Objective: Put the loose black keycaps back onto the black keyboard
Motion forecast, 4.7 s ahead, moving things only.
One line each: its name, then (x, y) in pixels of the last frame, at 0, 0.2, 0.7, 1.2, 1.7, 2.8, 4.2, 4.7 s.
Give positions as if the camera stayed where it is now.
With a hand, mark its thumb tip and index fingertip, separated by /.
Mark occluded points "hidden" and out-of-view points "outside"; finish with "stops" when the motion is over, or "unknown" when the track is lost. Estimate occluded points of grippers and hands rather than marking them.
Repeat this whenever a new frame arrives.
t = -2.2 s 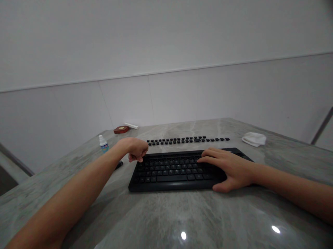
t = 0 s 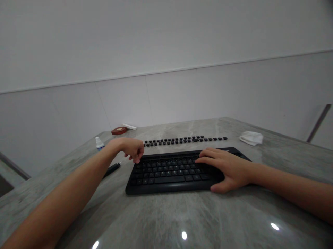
left hand: (135, 162)/(136, 162) (135, 163)/(135, 162) (138, 165)/(135, 161) (140, 166)/(138, 160) (140, 167)/(138, 160) (136, 165)/(139, 158) (138, 163)/(136, 165) (133, 165)/(138, 168)
right hand: (214, 190)/(197, 163) (213, 190)/(196, 164) (214, 190)/(196, 164) (213, 189)/(196, 163) (212, 189)/(195, 163) (142, 163)/(138, 164) (140, 164)/(141, 167) (142, 157)/(144, 160)

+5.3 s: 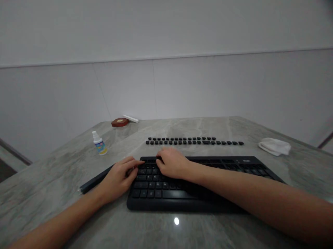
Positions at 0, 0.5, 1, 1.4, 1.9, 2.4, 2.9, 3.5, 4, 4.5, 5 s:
black keycap: (148, 142) (148, 142) (148, 142) (148, 142) (148, 142) (148, 142) (148, 144) (143, 159) (150, 164) stops
black pen-shaped keycap puller: (97, 180) (97, 180) (97, 180) (97, 180) (97, 180) (94, 174) (96, 168) (104, 163) stops
left hand: (139, 168)/(146, 165) (139, 169)/(148, 160) (139, 166)/(146, 163) (139, 165)/(145, 165) (140, 158)/(144, 157) (144, 142)/(150, 138) (147, 145)/(149, 147) (143, 162)/(146, 160) (146, 165)/(150, 166) (135, 169)/(148, 162) (135, 166)/(148, 167)
right hand: (158, 160)/(159, 162) (163, 157)/(160, 159) (163, 158)/(159, 159) (161, 157)/(158, 159) (160, 158)/(157, 159) (159, 159)/(156, 160) (159, 159)/(156, 160) (160, 159)/(154, 156) (158, 160)/(154, 157) (158, 159)/(153, 157) (159, 165)/(148, 167)

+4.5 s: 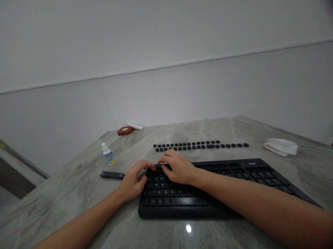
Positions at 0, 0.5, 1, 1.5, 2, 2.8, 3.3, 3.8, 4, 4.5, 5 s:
left hand: (143, 178)/(154, 170) (142, 176)/(154, 176) (142, 175)/(154, 172) (146, 176)/(157, 177) (149, 175)/(156, 175) (154, 173)/(155, 174) (153, 175)/(153, 179) (153, 174)/(152, 178) (153, 175)/(152, 179) (153, 174)/(154, 177) (153, 176)/(154, 181)
right hand: (164, 167)/(158, 166) (165, 174)/(154, 175) (165, 174)/(155, 176) (164, 174)/(156, 177) (164, 174)/(156, 177) (164, 174)/(155, 176) (164, 173)/(155, 177) (166, 168)/(158, 168) (166, 168)/(158, 169) (166, 168)/(159, 169) (165, 174)/(155, 175)

